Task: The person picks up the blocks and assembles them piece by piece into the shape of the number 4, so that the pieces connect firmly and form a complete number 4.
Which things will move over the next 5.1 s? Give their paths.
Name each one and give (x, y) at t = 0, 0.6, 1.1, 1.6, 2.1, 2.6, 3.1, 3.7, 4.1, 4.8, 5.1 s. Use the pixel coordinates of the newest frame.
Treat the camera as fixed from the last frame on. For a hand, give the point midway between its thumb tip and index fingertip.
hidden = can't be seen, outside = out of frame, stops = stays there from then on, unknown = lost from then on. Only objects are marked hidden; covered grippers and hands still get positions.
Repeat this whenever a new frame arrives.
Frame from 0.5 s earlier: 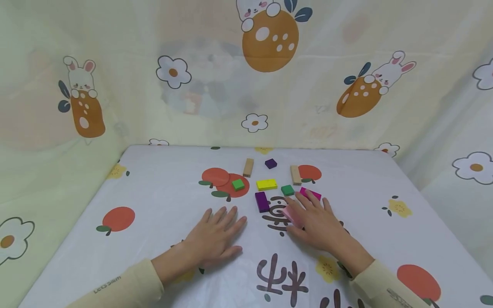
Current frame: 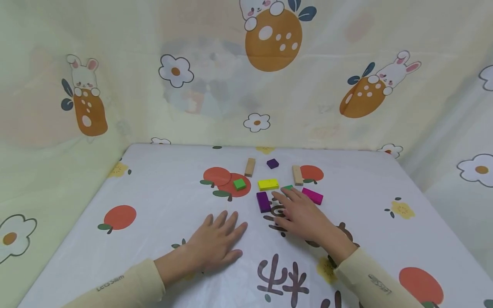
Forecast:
long purple block: (263, 202) (263, 202) (263, 205) (264, 203) (269, 211) (274, 228) (275, 245) stops
right hand: (281, 205) (268, 202) (267, 204) (268, 202) (272, 210) (277, 227) (278, 243) (280, 238) (291, 222) (294, 206) (294, 206)

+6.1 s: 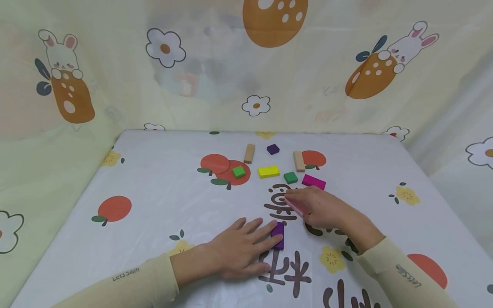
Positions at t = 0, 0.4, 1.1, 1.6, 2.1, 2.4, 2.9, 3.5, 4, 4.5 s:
light pink block: (294, 206) (293, 206) (280, 209) (279, 211) (277, 212) (277, 212) (277, 211) (277, 213) (277, 212) (279, 209)
right hand: (299, 205) (296, 204) (282, 208) (282, 210) (284, 210) (283, 209) (284, 208) (282, 212) (284, 209) (293, 190)

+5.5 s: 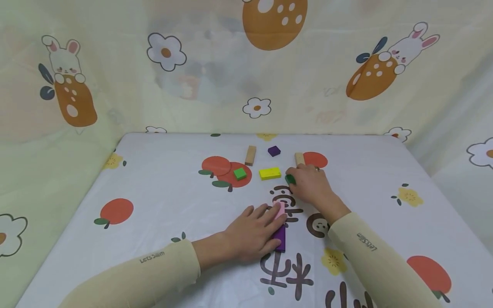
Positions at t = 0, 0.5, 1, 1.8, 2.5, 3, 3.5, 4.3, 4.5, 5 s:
dark green square block: (290, 179) (289, 181) (285, 187) (279, 194) stops
right hand: (295, 179) (295, 180) (291, 186) (284, 195) (285, 197) (285, 196) (284, 196) (312, 176) (313, 177) (315, 179)

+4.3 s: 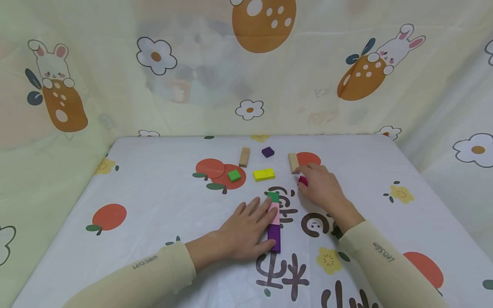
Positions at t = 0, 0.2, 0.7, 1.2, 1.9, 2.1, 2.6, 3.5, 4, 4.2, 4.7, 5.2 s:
magenta block: (303, 181) (304, 181) (304, 182) (302, 181) (292, 189) (290, 192) (286, 198) (285, 200) (287, 200) (287, 201) (289, 199) (290, 198)
right hand: (305, 176) (307, 178) (308, 179) (308, 179) (298, 187) (295, 191) (290, 196) (288, 198) (288, 198) (287, 201) (282, 219) (281, 225)

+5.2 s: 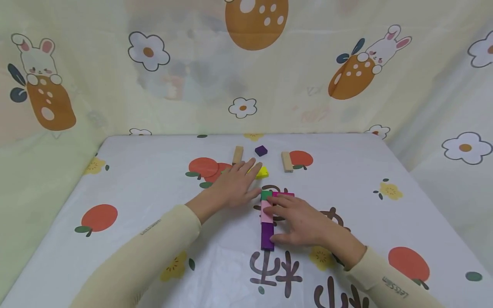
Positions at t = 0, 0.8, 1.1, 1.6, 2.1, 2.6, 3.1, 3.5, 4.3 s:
yellow block: (262, 173) (264, 173) (265, 174) (262, 172) (258, 182) (255, 190) (256, 195) stops
left hand: (269, 176) (269, 174) (268, 173) (267, 171) (264, 180) (261, 191) (262, 194) stops

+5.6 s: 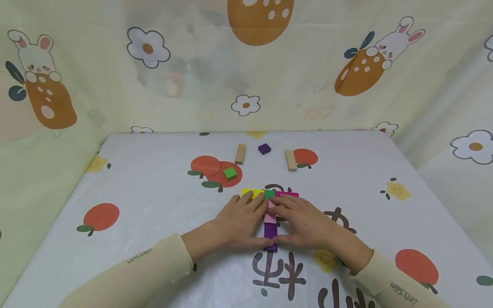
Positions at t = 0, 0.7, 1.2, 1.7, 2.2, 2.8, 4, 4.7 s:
plain wooden block: (291, 160) (291, 160) (291, 160) (291, 160) (290, 159) (289, 160) (273, 175) (268, 179)
right hand: (277, 222) (280, 213) (290, 179) (295, 160) (294, 157) (293, 157) (277, 174) (272, 177)

